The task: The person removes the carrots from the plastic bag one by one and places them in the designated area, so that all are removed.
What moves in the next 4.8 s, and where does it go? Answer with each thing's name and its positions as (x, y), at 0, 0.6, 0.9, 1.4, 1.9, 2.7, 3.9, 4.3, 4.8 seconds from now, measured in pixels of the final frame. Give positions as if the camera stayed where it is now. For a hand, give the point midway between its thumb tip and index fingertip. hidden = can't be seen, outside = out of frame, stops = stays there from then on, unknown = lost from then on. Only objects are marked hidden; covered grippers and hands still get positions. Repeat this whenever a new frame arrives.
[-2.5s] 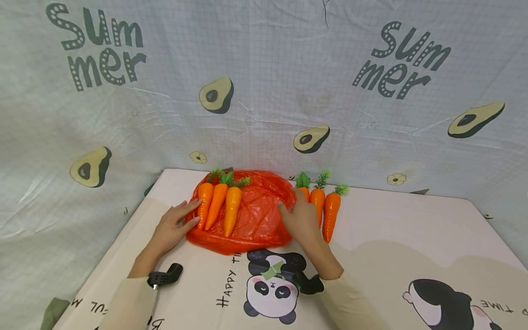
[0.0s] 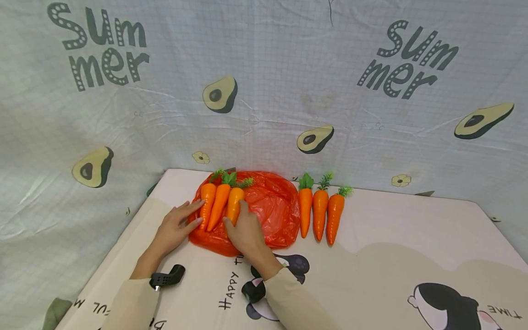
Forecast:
light orange toy carrot: (234, 208) (235, 208) (237, 208) (232, 207) (233, 207) (234, 206) (260, 192) (280, 193) (314, 201)
right hand: (230, 209) (232, 208) (234, 209) (231, 210) (228, 208) (231, 208) (257, 197) (278, 196) (313, 206)

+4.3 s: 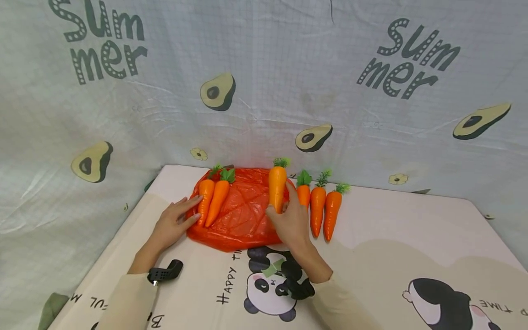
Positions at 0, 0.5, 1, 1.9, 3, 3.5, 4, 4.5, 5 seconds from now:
light orange toy carrot: (277, 190) (311, 201) (337, 206) (348, 213) stops
right hand: (276, 193) (310, 203) (336, 208) (347, 215) (347, 218) (347, 217) (349, 218) (350, 213) (338, 206)

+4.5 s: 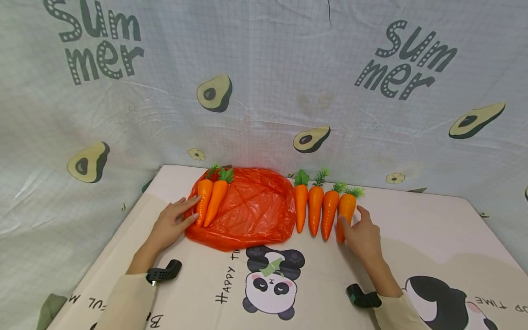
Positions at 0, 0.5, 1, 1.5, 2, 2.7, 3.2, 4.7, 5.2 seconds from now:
right hand: (347, 212) (336, 206) (312, 197) (290, 192) (267, 192) (242, 193) (227, 198) (211, 201) (215, 202)

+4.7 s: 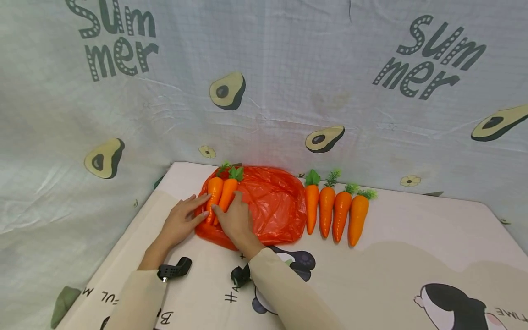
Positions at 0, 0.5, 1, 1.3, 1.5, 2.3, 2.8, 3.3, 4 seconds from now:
orange toy carrot with broad leaves: (227, 198) (229, 197) (229, 196) (229, 195) (229, 194) (239, 188) (253, 187) (269, 187) (297, 195)
right hand: (221, 199) (224, 201) (226, 199) (226, 198) (226, 198) (238, 193) (252, 192) (268, 192) (296, 199)

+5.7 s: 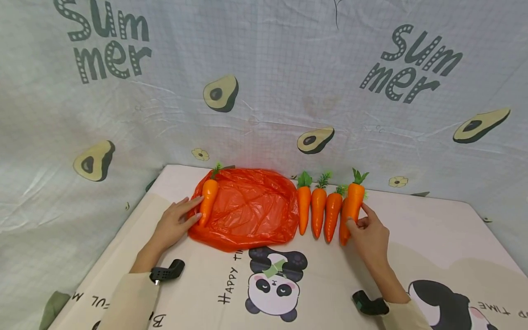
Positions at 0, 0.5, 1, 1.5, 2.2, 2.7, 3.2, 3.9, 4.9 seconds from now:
orange toy carrot with broad leaves: (353, 205) (368, 212) (365, 221) stops
right hand: (353, 211) (368, 217) (366, 225) (365, 227) (365, 227) (366, 226) (364, 219) (327, 202) (276, 196)

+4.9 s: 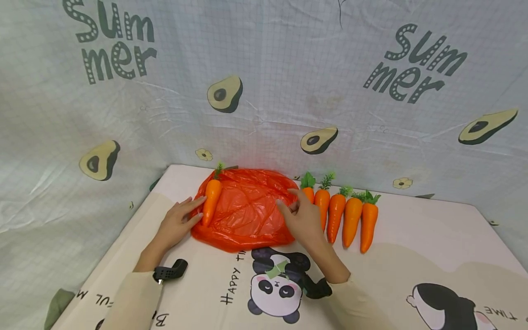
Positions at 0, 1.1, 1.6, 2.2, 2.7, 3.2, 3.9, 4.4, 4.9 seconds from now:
orange toy carrot with thin sprig: (212, 199) (214, 201) (214, 200) (214, 200) (214, 200) (214, 200) (216, 199) (219, 199) (223, 197)
right hand: (279, 196) (236, 203) (221, 205) (213, 206) (210, 206) (211, 207) (215, 206) (217, 205) (222, 203)

